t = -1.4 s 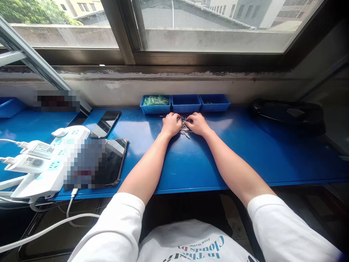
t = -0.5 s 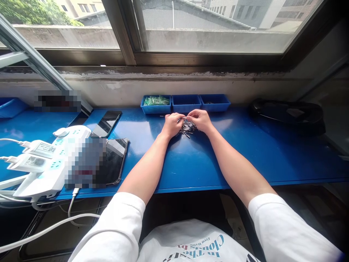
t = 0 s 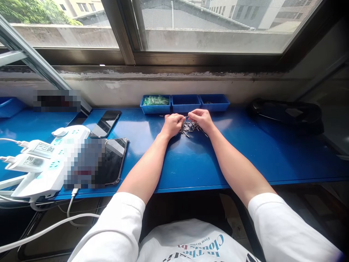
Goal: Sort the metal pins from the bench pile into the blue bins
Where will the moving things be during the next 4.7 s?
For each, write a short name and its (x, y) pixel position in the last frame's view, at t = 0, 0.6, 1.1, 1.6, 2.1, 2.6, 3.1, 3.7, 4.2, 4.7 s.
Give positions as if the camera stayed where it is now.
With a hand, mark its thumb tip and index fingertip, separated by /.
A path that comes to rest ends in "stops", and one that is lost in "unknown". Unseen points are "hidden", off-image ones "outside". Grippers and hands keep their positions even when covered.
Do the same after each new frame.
small metal pin: (186, 117) (215, 97) hidden hidden hidden hidden hidden hidden hidden hidden
small metal pin: hidden hidden hidden hidden (197, 122) (187, 119) (186, 117) (209, 98) hidden hidden
left hand: (185, 119)/(186, 120) (180, 114)/(181, 112) (181, 117)/(181, 116) (180, 118)/(182, 117) (182, 118)/(183, 117) (186, 118)/(187, 120) (185, 118)/(185, 121) (178, 117)/(178, 114) (180, 119)/(180, 116) (181, 121)/(183, 121)
right hand: (189, 114)/(189, 116) (205, 111)/(212, 99) (205, 111)/(207, 110) (201, 130)/(207, 129) (198, 125)/(200, 124) (188, 115)/(192, 117) (190, 117)/(188, 116) (200, 114)/(206, 100) (194, 117)/(194, 114) (189, 122)/(188, 123)

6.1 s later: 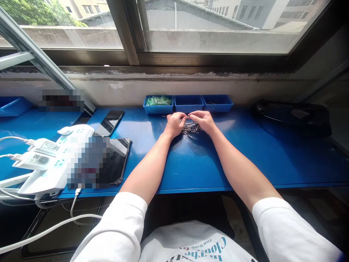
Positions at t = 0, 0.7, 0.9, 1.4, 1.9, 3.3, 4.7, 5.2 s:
small metal pin: (188, 116) (198, 99) (198, 100) hidden hidden hidden hidden hidden
left hand: (186, 117)/(187, 118) (179, 118)/(178, 116) (180, 118)/(179, 117) (182, 119)/(180, 118) (186, 122)/(187, 119) stops
right hand: (190, 116)/(188, 116) (195, 114)/(197, 101) (195, 116)/(198, 101) (194, 116)/(196, 102) (190, 123)/(189, 121) (189, 115)/(189, 116) (190, 121)/(192, 115) (188, 122)/(188, 123)

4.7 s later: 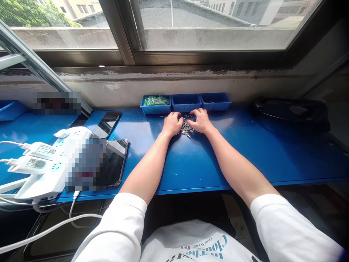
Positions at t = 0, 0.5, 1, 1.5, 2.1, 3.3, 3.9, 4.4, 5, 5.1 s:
left hand: (182, 118)/(182, 115) (183, 119)/(184, 117) (186, 119)/(187, 117) (183, 114)/(184, 119) (182, 113)/(182, 119) (182, 118)/(181, 116) (183, 120)/(184, 120) (186, 119)/(187, 119) (193, 125)/(192, 127) (191, 123)/(191, 125)
right hand: (188, 120)/(191, 114) (186, 121)/(187, 123) (192, 109)/(192, 112) (188, 111)/(191, 120) (189, 112)/(189, 114) (195, 115)/(196, 112) (187, 118)/(191, 122) (191, 108)/(194, 119) (199, 102)/(195, 116) (198, 102)/(195, 116)

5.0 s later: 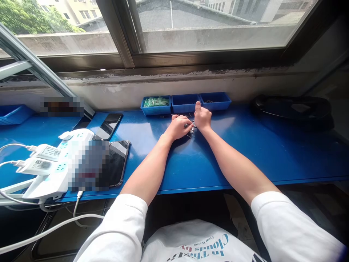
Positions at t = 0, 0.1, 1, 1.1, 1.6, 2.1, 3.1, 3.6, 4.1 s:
small metal pin: hidden hidden (185, 113) (191, 106) hidden hidden hidden hidden hidden
left hand: (193, 125)/(192, 127) (191, 123)/(191, 125) (179, 114)/(181, 115) (177, 113)/(178, 112) (180, 117)/(179, 114) (181, 118)/(181, 115) (183, 117)/(181, 113) (188, 122)/(187, 116) (185, 117)/(186, 118)
right hand: (198, 102)/(194, 116) (197, 102)/(194, 116) (191, 112)/(190, 111) (196, 109)/(194, 107) (203, 111)/(209, 100) (185, 122)/(188, 118) (187, 119)/(186, 120) (188, 114)/(190, 114) (188, 112)/(191, 117)

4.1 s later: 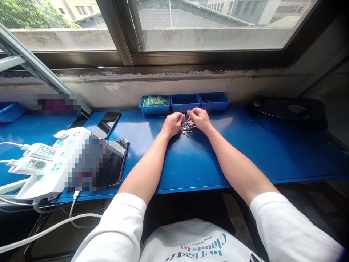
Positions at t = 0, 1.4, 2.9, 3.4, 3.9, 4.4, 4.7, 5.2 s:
left hand: (184, 117)/(185, 118) (179, 118)/(180, 117) (180, 120)/(182, 119) (180, 120)/(182, 119) (181, 120)/(182, 119) (181, 120)/(182, 119) (183, 118)/(184, 111) (181, 116)/(184, 115)
right hand: (187, 111)/(190, 116) (197, 112)/(199, 103) (189, 122)/(187, 122) (189, 120)/(190, 121) (190, 121)/(191, 120) (190, 122)/(191, 120) (187, 119)/(186, 118) (186, 118)/(184, 118)

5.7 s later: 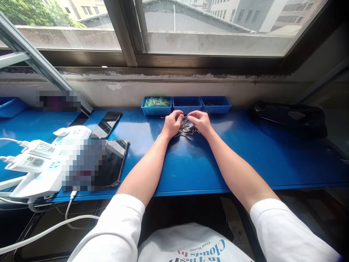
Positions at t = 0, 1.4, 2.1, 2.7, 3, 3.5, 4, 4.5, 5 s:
left hand: (182, 116)/(183, 113) (181, 122)/(182, 122) (182, 123)/(184, 123) (182, 122)/(184, 123) (182, 123)/(184, 123) (185, 119)/(186, 118) (181, 117)/(183, 118) (182, 116)/(182, 116) (183, 121)/(181, 117)
right hand: (189, 117)/(187, 116) (188, 125)/(186, 124) (187, 124)/(186, 125) (187, 124)/(186, 126) (188, 126)/(188, 124) (189, 120)/(188, 122) (188, 116)/(188, 118) (191, 115)/(188, 114) (193, 120)/(199, 104)

